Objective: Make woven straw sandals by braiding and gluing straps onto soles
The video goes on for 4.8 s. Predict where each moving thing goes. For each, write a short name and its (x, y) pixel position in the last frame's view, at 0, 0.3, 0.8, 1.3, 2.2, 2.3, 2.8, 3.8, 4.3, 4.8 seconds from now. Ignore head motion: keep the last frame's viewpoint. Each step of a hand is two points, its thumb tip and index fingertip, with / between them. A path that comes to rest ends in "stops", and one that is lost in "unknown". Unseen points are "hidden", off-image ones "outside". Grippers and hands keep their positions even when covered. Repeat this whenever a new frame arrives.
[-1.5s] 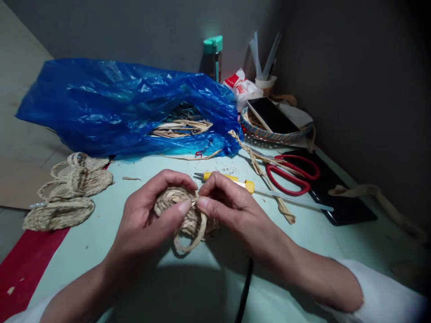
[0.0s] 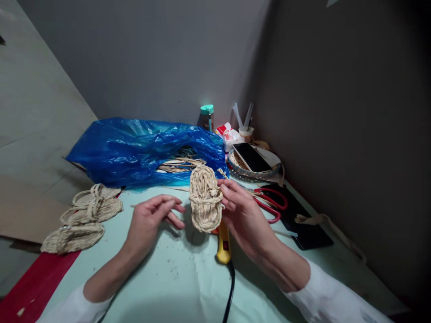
woven straw sandal with braided strap: (205, 198) (206, 198) (203, 202) (201, 204) (197, 205) (198, 205) (186, 212) (180, 223) stops
left hand: (179, 201)/(180, 204) (170, 195)/(170, 208) (183, 205)/(183, 213) (170, 202)/(154, 227) (180, 213)/(182, 212) (179, 210)/(182, 215) (190, 223)/(190, 203) (191, 224)/(187, 216) (187, 225)/(185, 221) (190, 228)/(187, 221)
right hand: (219, 185)/(220, 187) (220, 185)/(222, 187) (215, 190)/(216, 189) (215, 191)/(216, 191) (213, 192)/(213, 190) (213, 192)/(214, 191) (200, 206)/(201, 200) (196, 216)/(199, 221) (194, 223)/(191, 227) (196, 224)/(193, 227)

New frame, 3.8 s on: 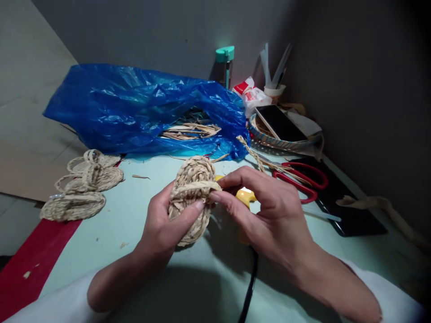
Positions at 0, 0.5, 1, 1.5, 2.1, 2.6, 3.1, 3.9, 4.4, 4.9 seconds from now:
woven straw sandal with braided strap: (192, 199) (191, 200) (191, 202) (196, 198) (192, 195) (191, 205) (192, 203) (200, 186) (208, 178) (214, 159)
left hand: (206, 201)/(200, 191) (201, 201)/(197, 197) (204, 205)/(201, 196) (205, 199)/(208, 184) (204, 195)/(203, 180) (208, 197)/(205, 200) (207, 196)/(203, 196) (214, 180)/(213, 169) (198, 153)/(211, 146) (157, 152)/(156, 149)
right hand: (216, 192)/(222, 200) (213, 202)/(209, 207) (214, 202)/(209, 204) (219, 197)/(211, 201) (236, 182)/(232, 165) (229, 181)/(222, 169) (229, 176)/(222, 172) (212, 196)/(218, 162) (238, 161)/(230, 168) (242, 164)/(237, 167)

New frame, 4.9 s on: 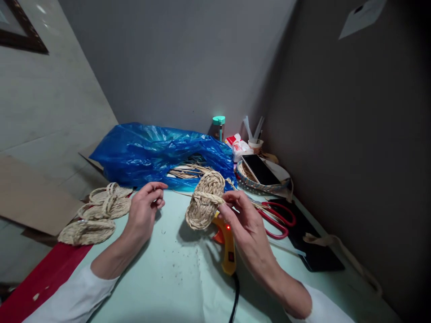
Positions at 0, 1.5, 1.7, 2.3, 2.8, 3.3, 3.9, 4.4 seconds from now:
woven straw sandal with braided strap: (205, 200) (195, 214) (191, 214) (195, 218) (190, 224) (192, 219) (192, 225) (187, 234)
left hand: (167, 190)/(166, 188) (182, 199)/(172, 222) (182, 198)/(184, 207) (184, 209)/(192, 209) (181, 204)/(177, 222) (184, 201)/(179, 219) (121, 244)/(122, 247) outside
right hand: (222, 205)/(220, 206) (213, 215)/(212, 216) (210, 218)/(211, 218) (210, 224)/(212, 216) (207, 225)/(207, 221) (213, 211)/(212, 215) (212, 218)/(212, 222) (209, 226)/(210, 227)

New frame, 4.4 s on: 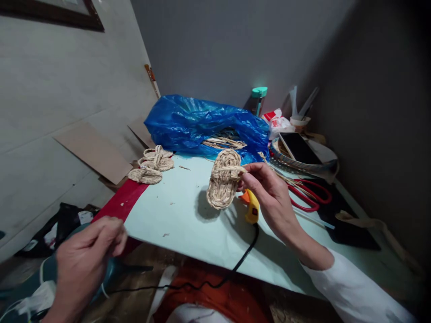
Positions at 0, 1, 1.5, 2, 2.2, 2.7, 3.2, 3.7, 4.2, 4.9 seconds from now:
woven straw sandal with braided strap: (224, 179) (227, 175) (227, 176) (222, 183) (223, 180) (236, 166) (229, 181) (231, 198) (224, 196) (224, 195)
left hand: (122, 220)/(113, 252) (134, 220)/(133, 229) (200, 191)/(201, 175) (110, 228)/(131, 222) (169, 203)/(172, 213) (220, 168)/(226, 159) (225, 173)/(227, 175) (233, 188)/(227, 193) (232, 189)/(232, 189) (230, 188)/(233, 193)
right hand: (244, 174)/(243, 177) (248, 169)/(246, 173) (247, 170)/(245, 174) (242, 173)/(240, 177) (244, 173)/(242, 176) (255, 167)/(256, 172) (256, 167)/(262, 160) (236, 185)/(236, 187) (233, 185)/(228, 184) (233, 188)/(228, 189)

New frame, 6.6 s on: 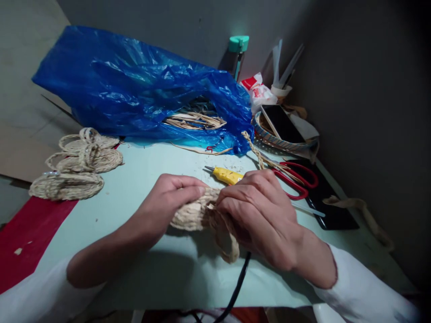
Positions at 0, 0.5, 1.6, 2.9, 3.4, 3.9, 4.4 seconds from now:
woven straw sandal with braided strap: (205, 212) (211, 207) (214, 204) (211, 174) (235, 131) (174, 49) hidden
left hand: (210, 192)/(211, 202) (215, 190)/(218, 196) (213, 190)/(221, 186) (205, 134)/(206, 131) (211, 98)/(199, 90) unknown
right hand: (225, 213)/(216, 215) (227, 197)/(225, 199) (221, 189)/(216, 186) (318, 138)/(257, 147) (294, 190)/(251, 190) outside unknown

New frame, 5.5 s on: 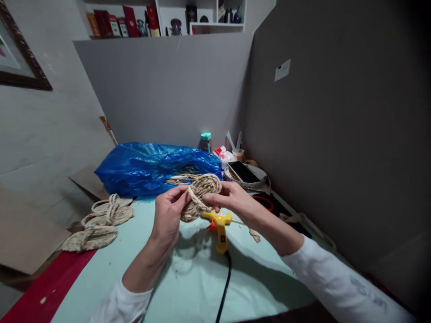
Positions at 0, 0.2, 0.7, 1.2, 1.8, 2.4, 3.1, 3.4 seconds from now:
woven straw sandal with braided strap: (200, 197) (203, 201) (206, 206) (197, 201) (200, 219) (198, 231) (199, 223) (198, 223)
left hand: (199, 191)/(195, 189) (203, 194)/(201, 193) (204, 198)/(204, 201) (197, 195)/(195, 196) (201, 208)/(198, 211) (202, 222)/(201, 227) (202, 219)/(205, 221) (199, 217)/(202, 217)
right hand: (203, 197)/(207, 200) (204, 205)/(205, 205) (210, 206)/(207, 202) (241, 177)/(232, 170) (224, 182)/(240, 200) (205, 217)/(201, 215) (210, 218)/(206, 218) (212, 218)/(208, 217)

